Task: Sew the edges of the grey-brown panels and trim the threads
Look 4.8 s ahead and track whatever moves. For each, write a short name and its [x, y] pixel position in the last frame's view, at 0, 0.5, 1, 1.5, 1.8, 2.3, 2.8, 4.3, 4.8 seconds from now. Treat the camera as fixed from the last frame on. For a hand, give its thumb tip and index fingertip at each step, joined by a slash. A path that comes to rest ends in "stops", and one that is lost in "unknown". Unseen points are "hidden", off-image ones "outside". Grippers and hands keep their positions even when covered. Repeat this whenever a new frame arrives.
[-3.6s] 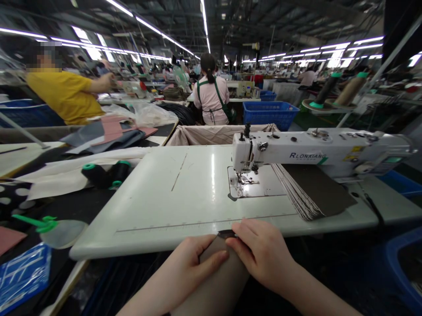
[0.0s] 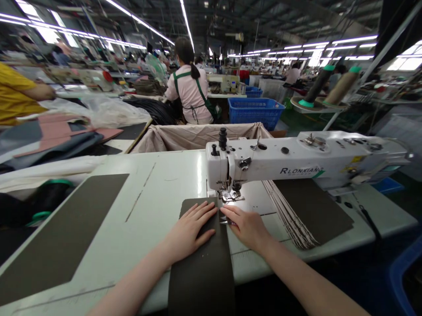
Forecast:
grey-brown panel: [202, 263] [204, 253] [205, 251] [206, 251] [205, 252] [205, 254] [202, 252] [199, 197] [197, 183]
left hand: [213, 231]/[219, 210] [215, 229]/[220, 208] [216, 229]/[220, 208] [215, 230]/[220, 208] [215, 229]/[221, 208] [215, 229]/[220, 209] [213, 227]/[220, 211] [210, 223]/[219, 213] [209, 221]/[217, 211]

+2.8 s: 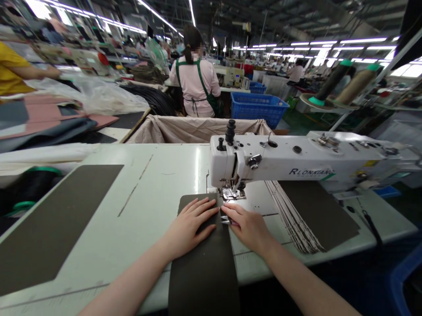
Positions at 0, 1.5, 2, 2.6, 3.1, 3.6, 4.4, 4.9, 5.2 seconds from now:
grey-brown panel: [203, 256] [200, 196] [199, 180] [198, 170] [199, 170] [198, 170] [196, 174] [164, 253] [196, 264]
small thread snips: [230, 221] [229, 221] [229, 221] [231, 221] [231, 221] [231, 222] [232, 221] [266, 261] [287, 281]
left hand: [213, 227]/[221, 210] [210, 222]/[220, 212] [210, 220]/[218, 210] [209, 217]/[215, 201] [210, 217]/[215, 199] [210, 216]/[215, 198] [205, 209]/[207, 194] [170, 257]/[178, 236] [188, 264]/[204, 256]
right hand: [234, 222]/[222, 208] [233, 223]/[222, 209] [234, 223]/[222, 209] [233, 222]/[222, 210] [234, 223]/[222, 210] [234, 222]/[222, 211] [234, 223]/[223, 214] [258, 266]/[256, 260] [285, 290]/[287, 295]

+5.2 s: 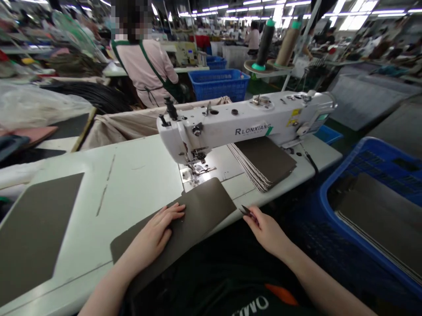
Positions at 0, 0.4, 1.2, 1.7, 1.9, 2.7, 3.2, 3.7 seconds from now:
grey-brown panel: [178, 226] [191, 225] [217, 203] [212, 205] [211, 205] [228, 194] [229, 196] [191, 235]
small thread snips: [248, 213] [246, 216] [242, 213] [244, 213] [244, 212] [244, 213] [243, 212] [237, 234]
left hand: [170, 229]/[183, 219] [231, 217]/[232, 212] [232, 214]/[232, 216] [233, 216]/[232, 225] [233, 216]/[229, 227] [235, 209]/[235, 212] [236, 212]/[235, 216] [175, 222]/[161, 206]
right hand: [247, 218]/[249, 221] [247, 221]/[249, 223] [245, 216]/[246, 221] [246, 217]/[248, 222] [245, 216]/[247, 220] [246, 216]/[249, 220] [247, 215]/[249, 219] [239, 235]/[227, 217]

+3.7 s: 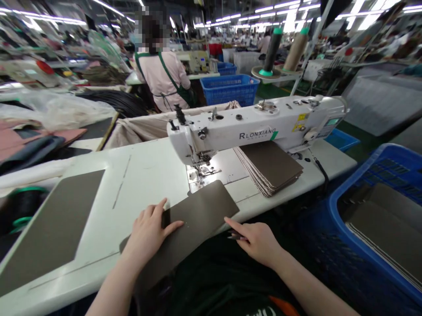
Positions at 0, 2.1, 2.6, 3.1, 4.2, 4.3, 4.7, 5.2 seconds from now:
grey-brown panel: [185, 226] [51, 223] [54, 210] stops
grey-brown panel: [272, 163] [272, 163] [270, 163] [229, 197] [186, 220] [185, 220] [190, 218] [190, 217]
small thread snips: [237, 236] [257, 239] [289, 195] [239, 263] [206, 188] stops
left hand: [179, 219]/[168, 203] [41, 194]/[20, 205] [147, 201]/[148, 191] [165, 267]/[187, 280] [189, 204]/[193, 185] [190, 206]/[194, 186] [192, 205]/[195, 184] [194, 205]/[196, 183]
right hand: [240, 237]/[228, 218] [253, 232]/[243, 224] [291, 192]/[275, 181] [233, 261]/[217, 251] [211, 188]/[197, 179] stops

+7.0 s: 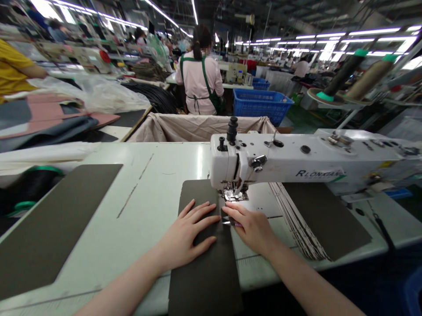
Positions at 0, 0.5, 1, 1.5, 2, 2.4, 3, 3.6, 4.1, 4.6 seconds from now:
grey-brown panel: [203, 233] [203, 215] [201, 192] [199, 179] [197, 170] [197, 171] [198, 169] [199, 169] [162, 250] [185, 271]
small thread snips: [232, 222] [231, 221] [232, 222] [232, 222] [234, 223] [234, 223] [234, 223] [236, 223] [254, 296] [294, 303]
left hand: [212, 237]/[221, 219] [210, 235]/[220, 219] [211, 233]/[219, 216] [211, 230]/[218, 214] [211, 227]/[217, 207] [211, 227]/[217, 206] [211, 226]/[216, 206] [212, 225]/[211, 197] [167, 254]/[178, 227] [221, 275]/[228, 254]
right hand: [238, 222]/[224, 208] [238, 222]/[224, 209] [239, 223]/[224, 209] [239, 223]/[224, 209] [240, 224]/[223, 209] [241, 224]/[224, 210] [240, 223]/[224, 210] [238, 225]/[226, 211] [259, 303]/[240, 271] [288, 309]/[288, 310]

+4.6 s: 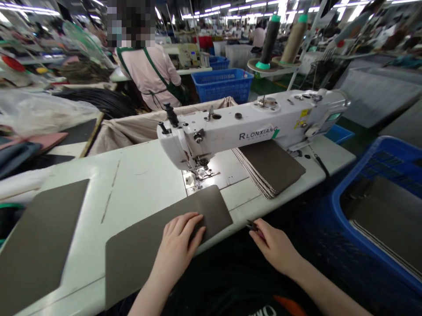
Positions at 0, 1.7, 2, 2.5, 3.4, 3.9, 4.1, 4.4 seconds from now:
grey-brown panel: [168, 237] [130, 308] [157, 292] outside outside outside stops
small thread snips: [256, 229] [235, 221] [223, 229] [224, 257] [247, 245] [225, 265] [229, 266] [225, 264]
left hand: [201, 231]/[204, 216] [36, 296]/[55, 286] [97, 273]/[78, 248] [191, 280]/[199, 272] [202, 281]/[208, 281] [207, 284]/[215, 273] stops
right hand: [251, 234]/[253, 235] [217, 235]/[220, 228] [208, 246]/[213, 240] [226, 268]/[224, 262] [243, 247]/[241, 259] [224, 279]/[233, 271] [227, 279]/[237, 272] [228, 276]/[232, 269]

